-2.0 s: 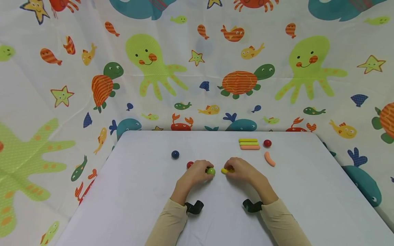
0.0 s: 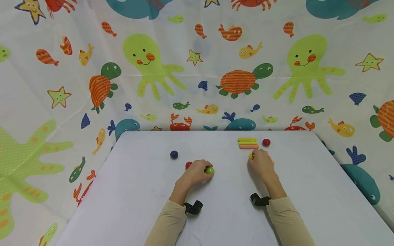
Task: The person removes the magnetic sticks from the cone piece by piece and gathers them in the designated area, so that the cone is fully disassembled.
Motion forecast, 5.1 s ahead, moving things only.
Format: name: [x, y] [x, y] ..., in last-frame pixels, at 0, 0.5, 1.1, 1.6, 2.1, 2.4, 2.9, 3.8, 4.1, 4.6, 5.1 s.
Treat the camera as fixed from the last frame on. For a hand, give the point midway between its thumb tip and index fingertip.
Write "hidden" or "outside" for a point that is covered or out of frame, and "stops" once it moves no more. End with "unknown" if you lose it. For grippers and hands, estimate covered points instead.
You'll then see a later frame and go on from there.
yellow curved magnetic stick: [251, 156] hidden hidden hidden [260, 161] stops
green magnetic ball: [210, 171] [210, 171] [210, 171] [212, 171] [213, 171] [214, 171] [214, 171] [220, 172] stops
right hand: [249, 158] [252, 157] [255, 156] [244, 153] [231, 157] [224, 160] [217, 169] [214, 175] stops

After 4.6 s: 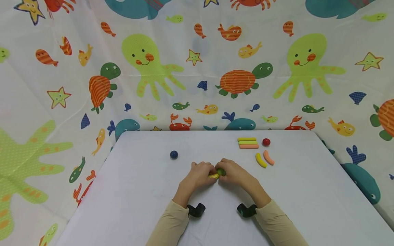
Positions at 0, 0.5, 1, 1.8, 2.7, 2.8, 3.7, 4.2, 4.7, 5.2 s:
green magnetic ball: [221, 172] [221, 172] [222, 172] [240, 145] [271, 138] [272, 138] [274, 144] stops
right hand: [214, 176] [215, 176] [215, 174] [235, 147] [267, 138] [269, 139] [271, 145] [271, 145] [271, 145] [271, 139]

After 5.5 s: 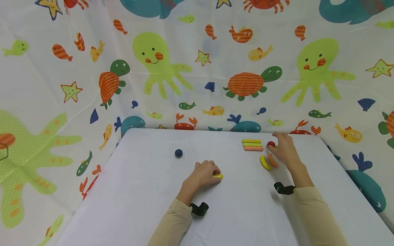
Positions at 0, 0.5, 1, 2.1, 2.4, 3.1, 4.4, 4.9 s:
yellow curved magnetic stick: [217, 176] [217, 177] [217, 177] [225, 174] [226, 174] [228, 172] [243, 162] hidden
red magnetic ball: hidden [205, 171] [208, 170] [216, 171] [216, 170] [214, 170] [191, 159] [189, 160]
left hand: [217, 178] [205, 174] [207, 172] [214, 172] [214, 172] [213, 171] [189, 159] [186, 160]
right hand: [268, 141] [253, 146] [238, 152] [218, 176] [218, 176] [221, 174] [236, 163] [247, 160]

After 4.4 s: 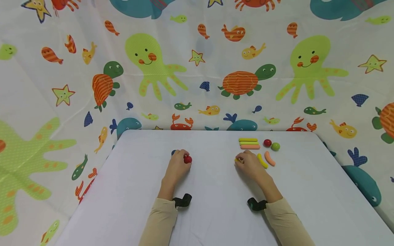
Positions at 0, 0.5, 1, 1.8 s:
right hand: [233, 162] [243, 159] [253, 157] [253, 154]

